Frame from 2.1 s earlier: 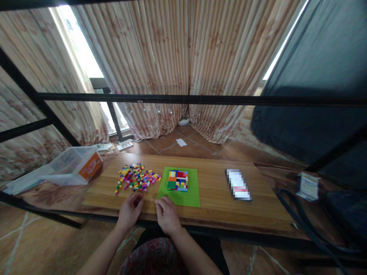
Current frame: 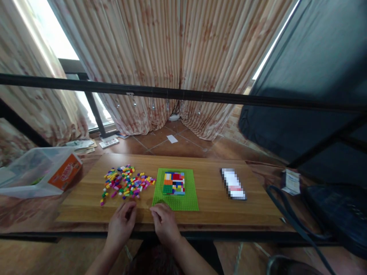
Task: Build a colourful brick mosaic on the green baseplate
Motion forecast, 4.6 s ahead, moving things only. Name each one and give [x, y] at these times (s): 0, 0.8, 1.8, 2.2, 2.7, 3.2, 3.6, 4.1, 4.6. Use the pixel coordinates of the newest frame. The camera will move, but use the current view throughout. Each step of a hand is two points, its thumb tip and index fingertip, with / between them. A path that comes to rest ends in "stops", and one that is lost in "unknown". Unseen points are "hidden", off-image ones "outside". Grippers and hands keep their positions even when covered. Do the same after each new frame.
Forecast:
small yellow brick: [151, 209] hidden [174, 182] [174, 183] [173, 183] [174, 183] [178, 184] stops
left hand: [136, 208]/[137, 207] [154, 197]/[156, 195] [157, 200]/[161, 196] [158, 200]/[161, 196] [157, 200]/[161, 197] [157, 200]/[161, 197] [157, 199]/[161, 197] [160, 202]/[164, 198] [145, 184]/[145, 178]
right hand: [153, 211]/[147, 212] [169, 214]/[164, 215] [180, 188]/[177, 187] [179, 188]/[178, 188] [178, 187]/[179, 188] [177, 186]/[180, 187] [184, 184]/[183, 187] [183, 188]/[185, 188] [187, 188]/[188, 187]

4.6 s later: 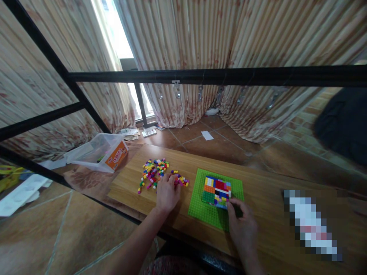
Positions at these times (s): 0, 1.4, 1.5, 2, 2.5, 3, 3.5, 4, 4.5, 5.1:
small orange brick: hidden [218, 203] [220, 204] [231, 201] [225, 199] stops
left hand: [178, 184]/[179, 177] [215, 207]/[217, 202] [212, 205]/[214, 200] [194, 196]/[197, 193] [195, 198]/[197, 196] [195, 199]/[198, 198] [195, 199]/[199, 198] [193, 201]/[198, 198] [187, 185]/[187, 185] [186, 186]/[188, 184]
right hand: [229, 203]/[229, 201] [221, 211]/[217, 206] [225, 209]/[220, 203] [234, 206]/[229, 201] [230, 205]/[226, 200] [227, 199]/[229, 198] [226, 198]/[228, 195] [241, 204]/[239, 198] [235, 205]/[232, 201] [234, 205]/[231, 201]

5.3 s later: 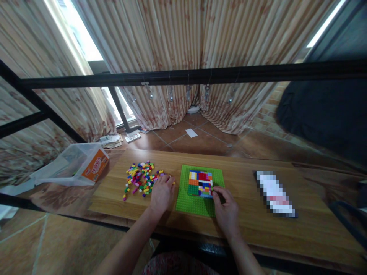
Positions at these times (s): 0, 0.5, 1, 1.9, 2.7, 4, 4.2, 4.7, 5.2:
small yellow-orange brick: hidden [179, 185] [210, 191] stops
left hand: [172, 184]/[175, 182] [177, 187]/[180, 184] [209, 192]/[213, 186] [187, 188]/[187, 183] [188, 188]/[189, 184] [189, 191]/[190, 187] [180, 197]/[183, 191] [160, 191]/[162, 187] [165, 186]/[167, 186]

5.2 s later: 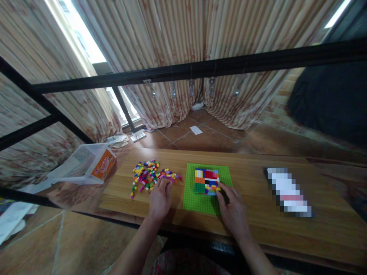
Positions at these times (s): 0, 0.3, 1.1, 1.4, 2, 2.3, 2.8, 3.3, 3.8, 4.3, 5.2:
small white brick: hidden [185, 188] [212, 207] [217, 208] [224, 205] [221, 202] [217, 197] [217, 197] [209, 190] [212, 190] [209, 203]
left hand: [171, 183]/[173, 184] [187, 188]/[188, 189] [208, 207]/[207, 202] [209, 209]/[210, 208] [189, 195]/[191, 196] [190, 197]/[192, 199] stops
right hand: [219, 193]/[218, 183] [225, 192]/[222, 184] [217, 206]/[214, 208] [222, 209]/[219, 204] [226, 208]/[222, 206] [222, 204]/[220, 204] [219, 203]/[215, 197] [219, 200]/[216, 197] [211, 191]/[210, 188] [215, 192]/[212, 188] [213, 205]/[213, 200]

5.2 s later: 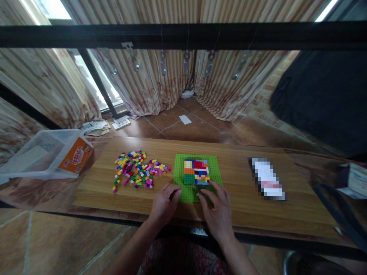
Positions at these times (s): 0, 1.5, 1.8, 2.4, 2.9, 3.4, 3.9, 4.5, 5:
small white brick: [198, 194] [201, 182] [198, 180] [201, 177] [200, 177] [200, 177] [201, 174] stops
small white brick: hidden hidden hidden hidden hidden hidden [177, 190] [191, 199] [193, 199]
left hand: [180, 191]/[182, 193] [180, 191]/[182, 193] [180, 191]/[182, 194] [181, 192]/[182, 194] [181, 192]/[182, 194] [181, 192]/[182, 194] [179, 192]/[181, 191] [190, 197]/[190, 193] [194, 198]/[193, 195]
right hand: [202, 196]/[201, 191] [203, 184]/[201, 182] [200, 181]/[199, 179] [202, 178]/[202, 177] [201, 178]/[202, 177] [202, 178]/[203, 177] [208, 188]/[205, 185] [193, 202]/[190, 195] [195, 202]/[192, 197]

